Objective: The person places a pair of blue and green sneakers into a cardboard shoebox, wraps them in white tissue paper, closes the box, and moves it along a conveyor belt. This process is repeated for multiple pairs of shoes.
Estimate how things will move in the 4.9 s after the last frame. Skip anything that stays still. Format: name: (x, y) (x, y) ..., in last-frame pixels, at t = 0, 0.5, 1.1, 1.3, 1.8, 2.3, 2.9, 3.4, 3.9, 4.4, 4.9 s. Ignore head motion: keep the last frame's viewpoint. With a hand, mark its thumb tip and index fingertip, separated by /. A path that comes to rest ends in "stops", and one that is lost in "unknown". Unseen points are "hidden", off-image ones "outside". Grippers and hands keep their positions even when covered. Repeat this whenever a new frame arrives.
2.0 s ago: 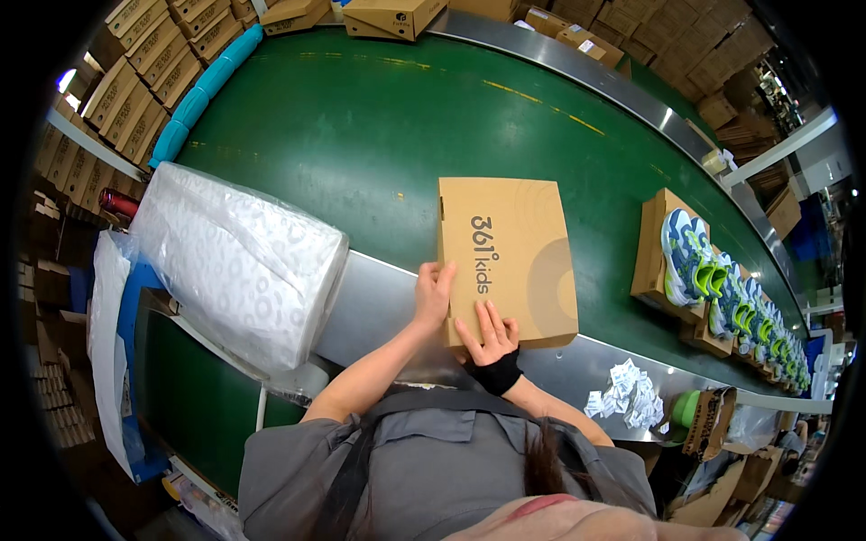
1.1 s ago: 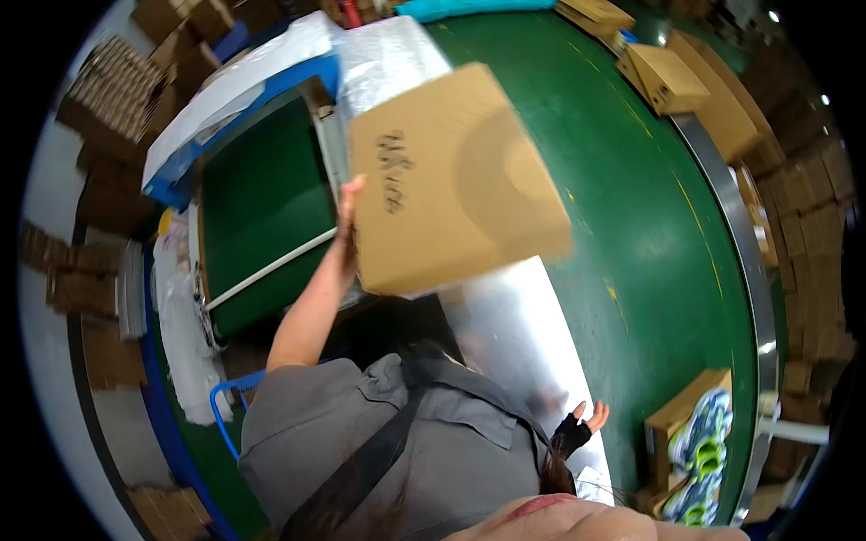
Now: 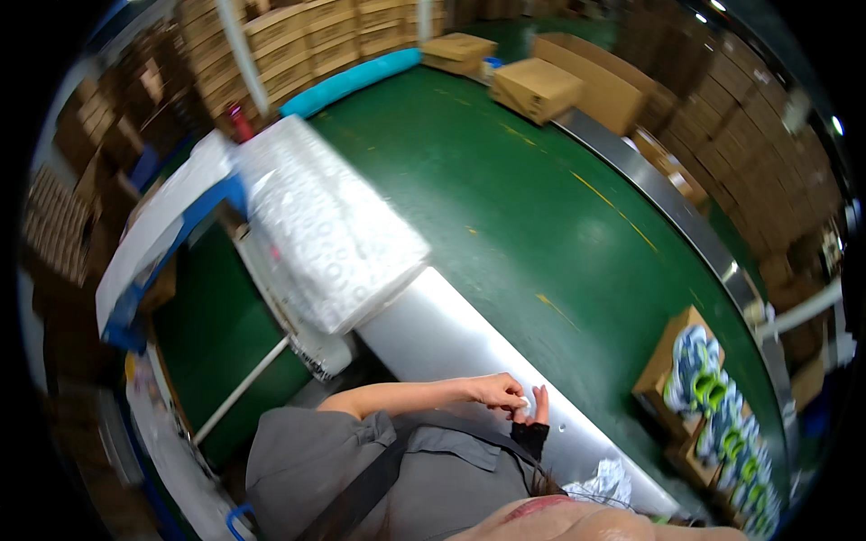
361 kids cardboard shoebox: (673, 375) (673, 375) (673, 375) (673, 375) (678, 371) (648, 353) (622, 362) stops
blue and green sneaker: (686, 371) (686, 371) (655, 369) (550, 385) (506, 419) stops
blue and green sneaker: (708, 379) (708, 379) (679, 385) (588, 374) (528, 390) stops
small white desiccant packet: (524, 404) (488, 372) (488, 346) (526, 294) (520, 359) (526, 350) (532, 339) stops
white tissue paper sheet: hidden hidden hidden hidden hidden hidden hidden hidden (477, 242) (622, 314) (647, 351)
left hand: (523, 400)/(519, 403) (501, 375)/(494, 381) (503, 343)/(499, 349) (544, 305)/(541, 311) (537, 360)/(529, 362) (580, 360)/(583, 353) (418, 263)/(414, 253) (449, 281)/(450, 275) (471, 248)/(477, 239) (584, 344)/(586, 320) (549, 251)/(521, 265)
right hand: (522, 406)/(545, 388) (642, 418)/(666, 407) (648, 410)/(661, 394) (557, 429)/(564, 406) (633, 380)/(641, 367) (654, 435)/(674, 430) (545, 449)/(568, 450) (543, 450)/(568, 450) (584, 409)/(618, 396) (691, 428)/(687, 426) (669, 484)/(668, 483)

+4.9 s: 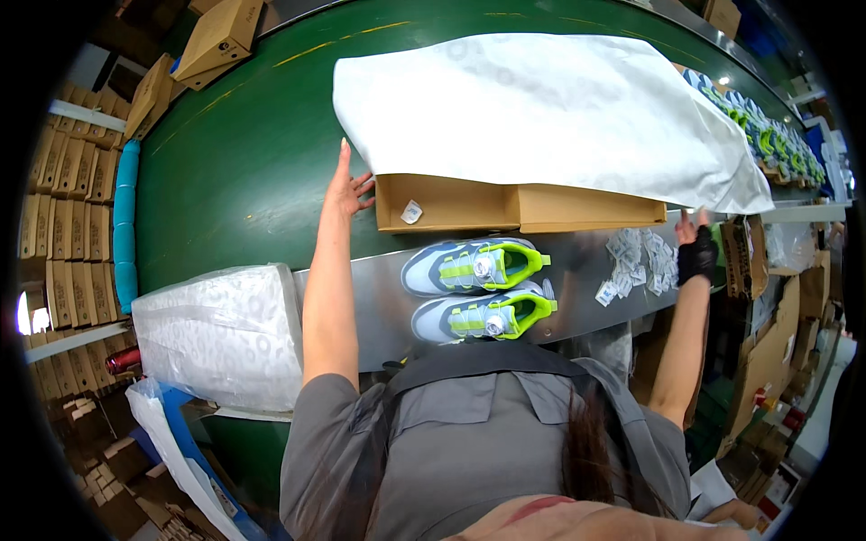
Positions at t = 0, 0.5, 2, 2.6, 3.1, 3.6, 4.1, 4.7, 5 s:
361 kids cardboard shoebox: (517, 203) (517, 203) (517, 203) (517, 203) (452, 124) (437, 149) (496, 234) (368, 228) (206, 365)
blue and green sneaker: (482, 316) (443, 282) hidden hidden hidden hidden hidden hidden hidden
blue and green sneaker: (474, 266) hidden (467, 262) (384, 150) hidden hidden hidden hidden hidden
pair of blue and green sneakers: (691, 113) (691, 113) (691, 113) (691, 113) (691, 113) (691, 113) (691, 113) (691, 113) (625, 101)
white tissue paper sheet: (541, 115) (506, 128) (507, 125) (479, 129) (479, 129) hidden hidden hidden hidden
left hand: (347, 144)/(352, 172) (377, 187)/(376, 180) (466, 209)/(450, 165) (397, 163)/(389, 152) (372, 156)/(382, 155) (355, 151)/(382, 151) (403, 167)/(406, 169) (312, 268)/(339, 238) (238, 452)/(241, 420)
right hand: (698, 214)/(695, 209) (504, 301)/(499, 276) (506, 278)/(511, 267) (489, 264)/(492, 240) (515, 199)/(516, 169) (487, 218)/(467, 185) (554, 298)/(542, 291) (612, 202)/(621, 178) (627, 134)/(636, 103)

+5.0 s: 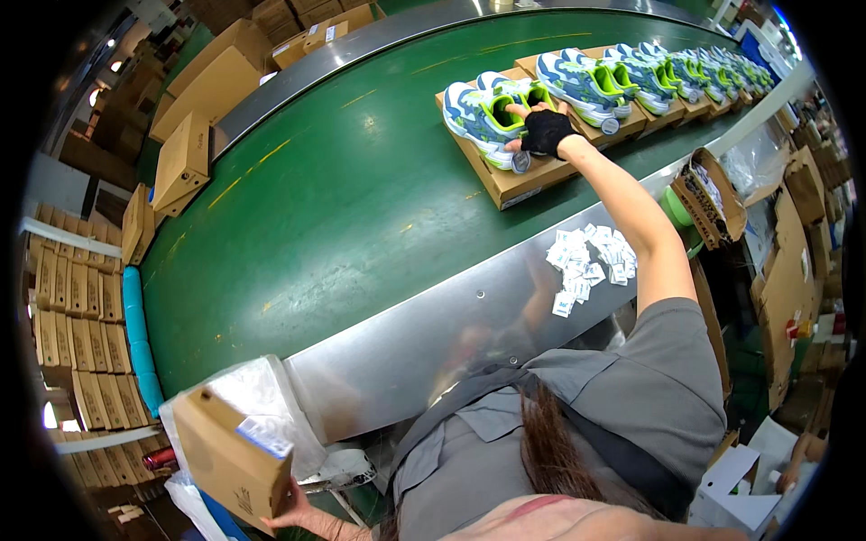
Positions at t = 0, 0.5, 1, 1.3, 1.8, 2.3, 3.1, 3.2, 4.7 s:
361 kids cardboard shoebox: (233, 453) outside stops
361 kids cardboard shoebox: (514, 156) (514, 156) (499, 143) (480, 150) (441, 190) (433, 190) stops
pair of blue and green sneakers: (498, 119) (441, 241) (445, 330) stops
small white desiccant packet: hidden hidden hidden hidden (565, 266) (535, 282) (336, 247) (336, 247) hidden
white tissue paper sheet: hidden hidden hidden hidden hidden hidden (231, 420) (225, 413) (347, 256)
left hand: (256, 509)/(260, 487) (361, 395)/(344, 394) (358, 346)/(356, 342) (395, 282)/(372, 265) (392, 288)/(381, 294) (258, 390)/(253, 387) (237, 437)/(235, 435) (233, 437)/(227, 434) (342, 292)/(318, 291)
right hand: (512, 148)/(512, 114) (516, 262)/(510, 232) (492, 244)/(481, 226) (471, 215)/(466, 184) (551, 269)/(561, 254) (547, 273)/(549, 269) (398, 294)/(395, 292) (396, 293)/(393, 291) unknown

